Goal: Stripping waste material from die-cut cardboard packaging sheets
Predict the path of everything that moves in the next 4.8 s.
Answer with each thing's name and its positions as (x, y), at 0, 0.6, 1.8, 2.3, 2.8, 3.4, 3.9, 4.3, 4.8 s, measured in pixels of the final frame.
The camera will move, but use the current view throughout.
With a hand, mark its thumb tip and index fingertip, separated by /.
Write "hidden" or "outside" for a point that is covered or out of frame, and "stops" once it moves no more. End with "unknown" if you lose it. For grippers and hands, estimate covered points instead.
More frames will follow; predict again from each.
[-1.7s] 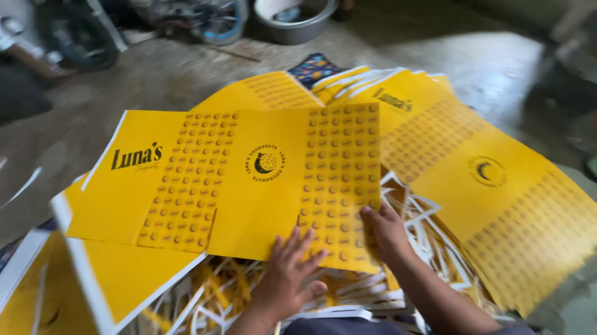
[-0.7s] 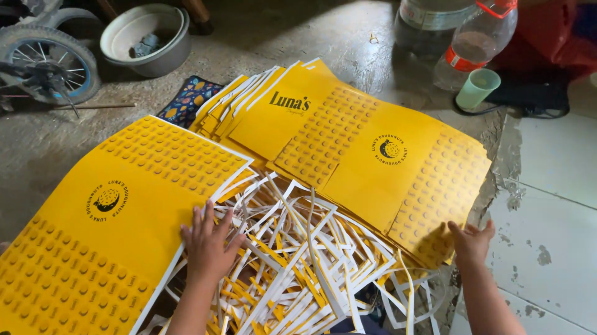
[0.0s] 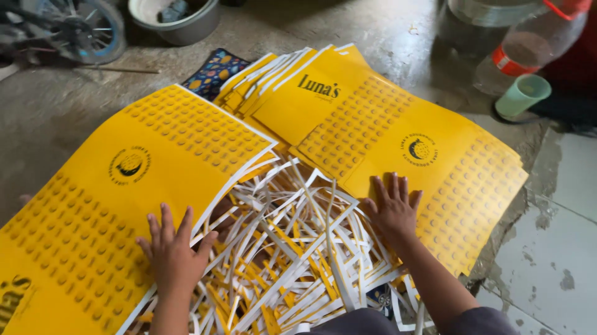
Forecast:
yellow Luna's cardboard sheet: (112, 205) (112, 205) (122, 217) (118, 221) (103, 222) (127, 212) (139, 202) (142, 198) (144, 204)
left hand: (213, 237)/(190, 211) outside outside outside outside outside outside outside outside
right hand: (364, 197)/(374, 176) (314, 173)/(314, 152) (181, 263)/(165, 242) (177, 267)/(161, 244) (155, 238)/(148, 232) (194, 219)/(174, 199) (119, 258)/(105, 235) (113, 257)/(87, 229) (103, 282)/(83, 261)

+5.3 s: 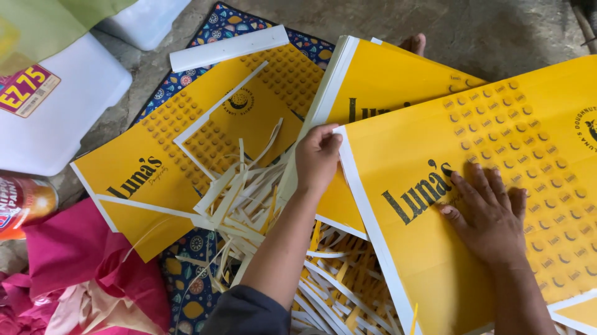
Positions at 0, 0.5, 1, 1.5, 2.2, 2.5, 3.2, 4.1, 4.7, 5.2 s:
yellow Luna's cardboard sheet: (499, 191) (502, 194) (512, 202) (530, 202) (544, 204) (549, 212) (551, 212) (563, 212) (571, 214) (578, 221)
white cardboard edge strip: (375, 228) (372, 226) (379, 226) (378, 211) (379, 215) (381, 214) (380, 219) (381, 217) (378, 176) (368, 185)
left hand: (338, 136)/(337, 127) (334, 139)/(336, 133) (359, 154)/(339, 134) (377, 191)/(370, 161) (385, 206)/(375, 176) (381, 203)/(374, 171) (395, 238)/(376, 192) (393, 249)/(381, 202) (382, 198)/(373, 164) (374, 189)/(364, 161)
right hand: (445, 208)/(454, 174) (446, 207)/(455, 173) (447, 202)/(461, 171) (451, 201)/(468, 173) (456, 198)/(473, 170) (457, 195)/(475, 169) (458, 194)/(479, 171) (460, 189)/(481, 167) (415, 198)/(421, 171) (401, 203)/(420, 172)

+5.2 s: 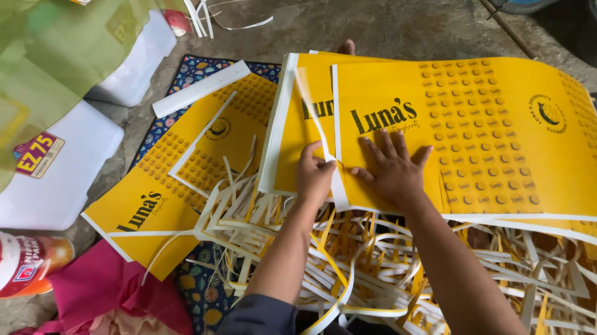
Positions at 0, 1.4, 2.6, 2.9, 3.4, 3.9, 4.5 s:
yellow Luna's cardboard sheet: (476, 140) (466, 136) (482, 148) (485, 157) (444, 161) (439, 167) (425, 175)
white cardboard edge strip: (330, 163) (334, 190) (438, 225) (439, 237) (450, 261) (452, 263) (495, 282)
left hand: (333, 163)/(321, 144) (336, 206)/(319, 181) (430, 191)/(425, 163) (415, 202)/(414, 170) (418, 188)/(424, 164) (475, 196)/(467, 166) (434, 198)/(435, 163)
right hand: (352, 165)/(363, 139) (353, 162)/(365, 137) (442, 226)/(436, 237) (436, 236)/(426, 248) (450, 259)/(439, 265) (447, 258)/(441, 270) (499, 283)/(480, 272)

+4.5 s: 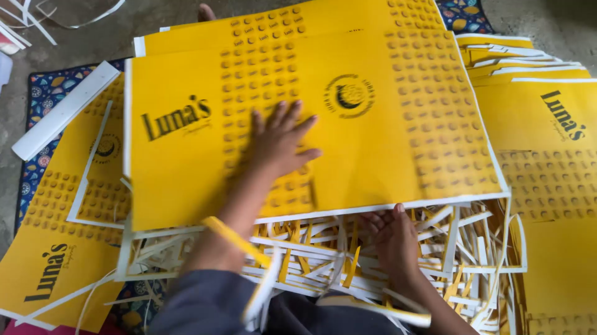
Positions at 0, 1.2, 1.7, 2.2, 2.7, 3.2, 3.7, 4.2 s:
yellow Luna's cardboard sheet: (308, 130) (270, 141) (244, 128) (247, 124) (248, 114) (248, 113) (247, 111) (246, 119)
white cardboard edge strip: (396, 206) (387, 223) (381, 242) (390, 240) (352, 245) (356, 226) (349, 233) (326, 248)
left hand: (321, 150)/(315, 115) (381, 144)/(371, 105) (346, 122)/(323, 89) (351, 130)/(328, 93) (333, 159)/(329, 113) (335, 160)/(326, 119) (324, 168)/(323, 123) (313, 176)/(316, 132)
right hand: (399, 205)/(384, 201) (388, 220)/(368, 233) (379, 240)/(368, 246) (386, 248)/(383, 260) (397, 237)/(360, 245) (366, 205)/(359, 217) (382, 204)/(363, 214) (410, 176)/(409, 174)

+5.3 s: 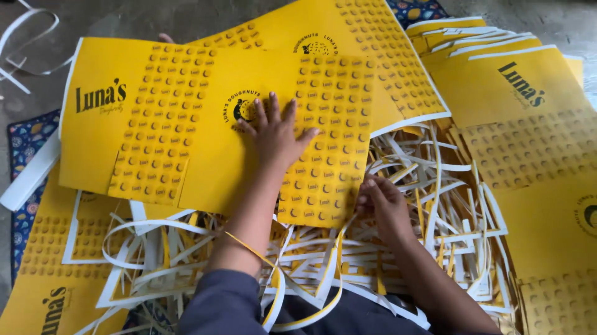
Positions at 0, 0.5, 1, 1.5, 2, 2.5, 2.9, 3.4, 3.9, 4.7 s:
yellow Luna's cardboard sheet: (215, 130) (248, 114) (492, 130) (569, 179) (404, 107) (404, 107) (404, 107) (404, 107) hidden hidden
yellow Luna's cardboard sheet: (312, 37) (312, 37) (312, 37) (312, 37) (312, 37) (312, 37) (312, 37) (200, 109) (226, 106) (233, 123)
white cardboard edge strip: (336, 251) (374, 271) hidden hidden hidden hidden hidden hidden hidden hidden
left hand: (317, 128)/(294, 102) (327, 132)/(316, 98) (368, 154)/(359, 121) (359, 155)/(358, 122) (309, 154)/(302, 120) (212, 199)/(177, 167) (180, 210)/(162, 185) (158, 200)/(158, 200) (168, 235)/(162, 217) (144, 135)/(127, 132)
right hand: (368, 182)/(364, 180) (425, 176)/(421, 185) (567, 279)/(565, 282) (573, 326)/(565, 330) outside (459, 163)/(478, 162) (268, 181)/(253, 154) (272, 162)/(262, 160) (306, 119)/(296, 125) (209, 144)/(190, 123)

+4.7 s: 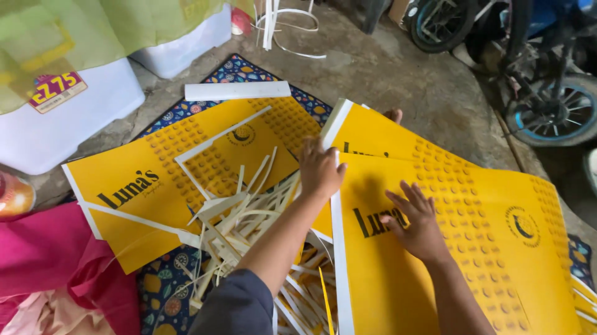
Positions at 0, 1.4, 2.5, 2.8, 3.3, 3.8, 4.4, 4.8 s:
yellow Luna's cardboard sheet: (457, 247) (461, 257) (460, 259) (468, 257) (473, 252) (472, 242) (477, 246) (481, 239)
white cardboard edge strip: (339, 237) (340, 229) (342, 233) (345, 240) (346, 238) (352, 215) (355, 218) (363, 218)
left hand: (344, 166)/(334, 152) (341, 200)/(336, 178) (339, 224)/(329, 196) (346, 237)/(333, 209) (345, 251)/(337, 223) (349, 222)/(342, 199) (352, 229)/(347, 200) (370, 236)/(368, 210)
right hand: (384, 219)/(389, 194) (367, 203)/(379, 179) (370, 200)/(381, 179) (380, 194)/(390, 177) (396, 233)/(405, 210) (401, 220)/(412, 202) (393, 224)/(413, 202) (391, 223)/(411, 201)

